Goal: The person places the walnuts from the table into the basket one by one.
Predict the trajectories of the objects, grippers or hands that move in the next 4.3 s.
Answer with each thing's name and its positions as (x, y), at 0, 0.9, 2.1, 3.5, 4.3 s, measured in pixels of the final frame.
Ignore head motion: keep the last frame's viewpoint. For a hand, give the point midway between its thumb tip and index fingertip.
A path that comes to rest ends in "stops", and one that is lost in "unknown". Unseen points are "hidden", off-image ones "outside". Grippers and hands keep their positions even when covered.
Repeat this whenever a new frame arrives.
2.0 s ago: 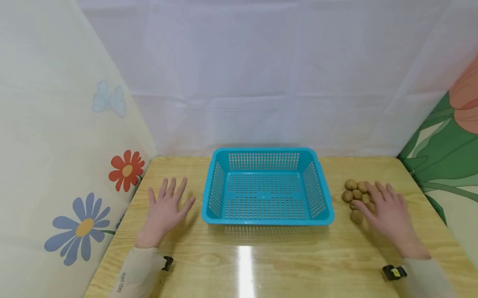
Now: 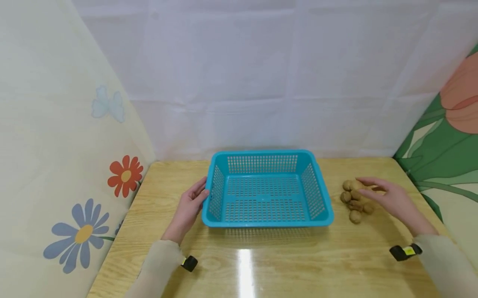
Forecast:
brown walnut: (358, 187) (273, 163) (238, 185) stops
right hand: (350, 184) (265, 164) (229, 185) (271, 171) (327, 179)

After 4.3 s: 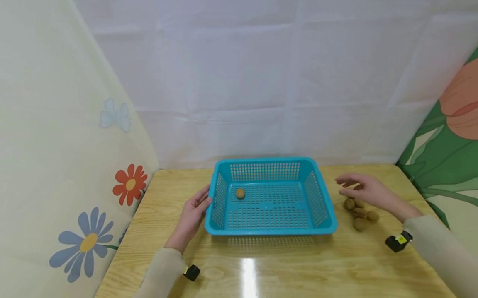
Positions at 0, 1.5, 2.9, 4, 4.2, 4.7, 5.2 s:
brown walnut: hidden (374, 197) (343, 183) (271, 173) (263, 176) (255, 190) (253, 191)
right hand: (329, 186) (366, 196) (333, 181) (262, 173) (254, 177) (245, 190) (247, 190)

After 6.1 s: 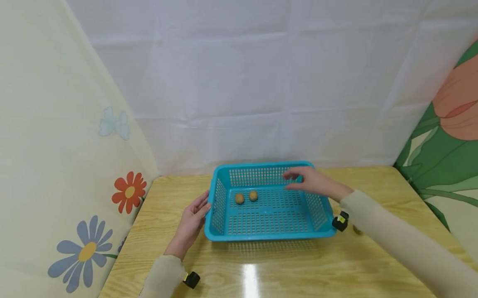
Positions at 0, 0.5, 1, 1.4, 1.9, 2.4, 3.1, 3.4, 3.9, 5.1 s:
brown walnut: (372, 218) (372, 218) (372, 218) (372, 218) (371, 218) (371, 217) (361, 204) (343, 192) (304, 179) (265, 193)
right hand: (275, 183) (311, 186) (342, 197) (360, 211) (364, 217) (363, 216) (353, 202) (335, 190) (296, 178) (255, 194)

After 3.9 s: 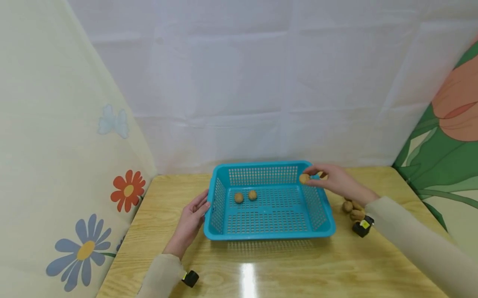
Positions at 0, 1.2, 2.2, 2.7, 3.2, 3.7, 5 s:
brown walnut: (304, 179) (264, 193) stops
right hand: (296, 178) (255, 194) (267, 178) (299, 179) (333, 184) (349, 190) (351, 191)

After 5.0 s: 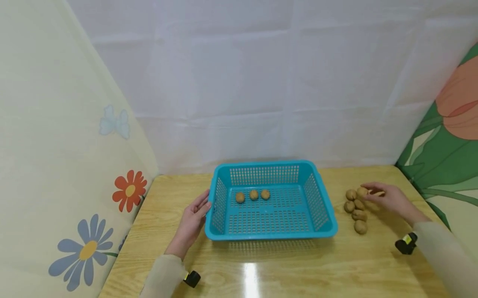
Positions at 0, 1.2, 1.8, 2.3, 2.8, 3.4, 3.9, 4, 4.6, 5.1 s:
brown walnut: (361, 193) (305, 174) (278, 180) (275, 192) stops
right hand: (354, 191) (297, 174) (269, 182) (265, 192) (265, 190) (286, 177) (325, 180) (332, 182) (344, 191) (344, 193)

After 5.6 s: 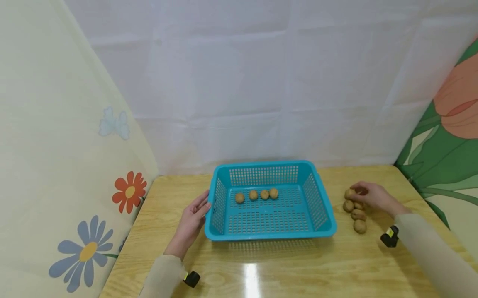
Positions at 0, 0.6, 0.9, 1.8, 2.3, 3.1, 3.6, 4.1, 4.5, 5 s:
brown walnut: (350, 195) (341, 186) (332, 183) (281, 178) (260, 193) (248, 208) stops
right hand: (342, 193) (333, 184) (325, 181) (273, 178) (251, 193) (240, 208) (242, 201) (258, 187) (279, 183) (311, 188)

